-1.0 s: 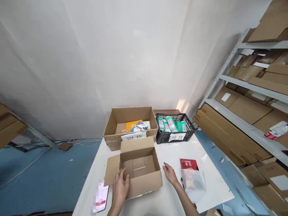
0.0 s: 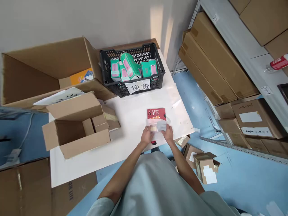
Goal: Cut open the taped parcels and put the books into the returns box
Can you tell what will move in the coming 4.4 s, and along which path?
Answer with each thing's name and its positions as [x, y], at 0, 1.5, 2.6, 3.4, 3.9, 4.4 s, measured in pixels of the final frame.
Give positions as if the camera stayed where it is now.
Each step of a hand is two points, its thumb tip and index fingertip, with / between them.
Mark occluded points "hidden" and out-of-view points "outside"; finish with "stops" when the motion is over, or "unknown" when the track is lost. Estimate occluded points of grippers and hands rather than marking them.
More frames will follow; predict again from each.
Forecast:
white translucent wrapping sheet: [157, 126] [112, 124] [92, 125] stops
red book: [157, 116] [157, 116] [157, 116] [157, 120] [147, 119] [113, 115]
left hand: [152, 133]/[152, 126] [88, 136]/[82, 131] [99, 133]/[102, 126] [156, 126]/[154, 128] [140, 132]/[141, 130] [104, 141]/[109, 138]
right hand: [162, 130]/[166, 125] [116, 139]/[122, 125] [117, 123]/[117, 118] [164, 132]/[163, 128] [155, 124]/[156, 117] [105, 133]/[110, 121]

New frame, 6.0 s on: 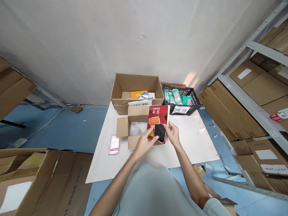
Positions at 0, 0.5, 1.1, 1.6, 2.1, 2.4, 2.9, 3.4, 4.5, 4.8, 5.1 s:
small open cardboard box: [136, 127] [136, 127] [136, 127] [136, 127] [136, 127] [136, 127] [136, 127] [136, 127] [160, 132] [198, 143] [240, 176]
red book: [158, 124] [151, 125] [147, 133] [150, 129] [150, 124] [149, 126] [149, 124] [145, 92] stops
left hand: [156, 136]/[153, 126] [142, 130]/[139, 124] [133, 129]/[131, 129] [134, 130]/[136, 123] [136, 116]/[130, 127] [132, 119]/[134, 126] [138, 119]/[135, 112] [126, 110]/[123, 108] [148, 134]/[147, 130] [195, 145]/[189, 140] [243, 173]/[233, 165]
right hand: [163, 124]/[161, 122] [164, 126]/[160, 121] [162, 130]/[157, 125] [164, 126]/[160, 122] [163, 119]/[163, 126] [164, 122]/[160, 130] [160, 117]/[157, 116] [162, 114]/[161, 114] [184, 141]/[181, 137] [238, 173]/[229, 165] outside

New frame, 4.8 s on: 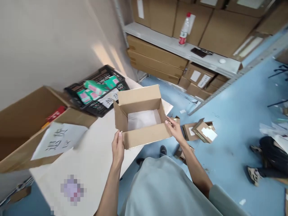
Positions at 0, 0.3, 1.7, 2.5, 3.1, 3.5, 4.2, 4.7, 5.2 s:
small open cardboard box: [142, 118] [236, 104] hidden hidden hidden hidden hidden hidden hidden
left hand: [120, 133]/[122, 128] [169, 117]/[167, 114] [81, 193]/[88, 184] outside outside outside outside outside outside
right hand: [166, 121]/[164, 117] [208, 124]/[206, 121] [97, 166]/[100, 161] outside outside outside outside outside outside

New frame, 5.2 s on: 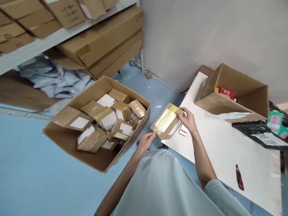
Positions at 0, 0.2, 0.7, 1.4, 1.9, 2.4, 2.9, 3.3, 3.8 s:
taped parcel with white label: [166, 121] [190, 130] [201, 141] [207, 141] stops
taped parcel with white label: [105, 118] [105, 118] [105, 118] [105, 118] [104, 117] [100, 119] [150, 115] [201, 134] [210, 139]
left hand: [157, 133]/[158, 134] [184, 140]/[182, 142] [210, 156]/[207, 157] [124, 134]/[126, 134] [100, 124]/[97, 122] [102, 123]/[97, 121] [148, 131]/[137, 126] [196, 146]/[187, 138] [196, 146]/[193, 142]
right hand: [177, 112]/[177, 110] [201, 119]/[199, 118] [213, 131]/[209, 129] [139, 122]/[138, 121] [104, 115]/[109, 111] [97, 114]/[104, 113] [156, 121]/[152, 113] [207, 147]/[202, 141] [204, 147]/[200, 144]

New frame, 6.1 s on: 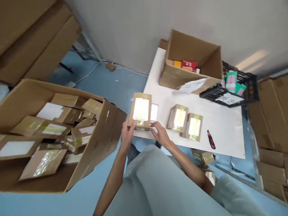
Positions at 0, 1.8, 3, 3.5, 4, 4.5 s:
taped parcel with white label: [194, 127] [226, 110] [224, 111] stops
taped parcel with white label: [178, 118] [208, 107] [210, 107] stops
taped parcel with white label: [141, 111] hidden [184, 104] [180, 113] [180, 118] [190, 125]
right hand: [150, 129]/[147, 127] [209, 117]/[213, 112] [186, 102]/[191, 95] [186, 116]/[190, 113] [179, 134]/[181, 128] [199, 133]/[196, 128]

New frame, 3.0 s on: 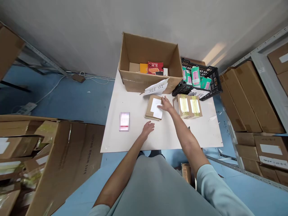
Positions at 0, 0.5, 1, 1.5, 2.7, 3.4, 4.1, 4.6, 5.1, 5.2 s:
taped parcel with white label: [155, 107] [151, 118] [152, 124] [163, 129] [174, 135] [159, 137] [165, 130] [163, 123] stops
left hand: [156, 123]/[152, 121] [147, 135]/[142, 129] [142, 129]/[136, 119] [151, 133]/[145, 126] [171, 145]/[169, 136] [142, 138]/[138, 137] [154, 136]/[148, 134] [168, 118]/[162, 110] [185, 115]/[183, 108] [186, 114]/[185, 108]
right hand: [157, 106]/[162, 97] [159, 119]/[164, 115] [154, 141]/[158, 133] [172, 135]/[172, 129] [184, 137]/[181, 137] [163, 143]/[162, 138] [175, 135]/[172, 135] [192, 114]/[196, 111] [200, 113]/[202, 113] [203, 113]/[204, 114]

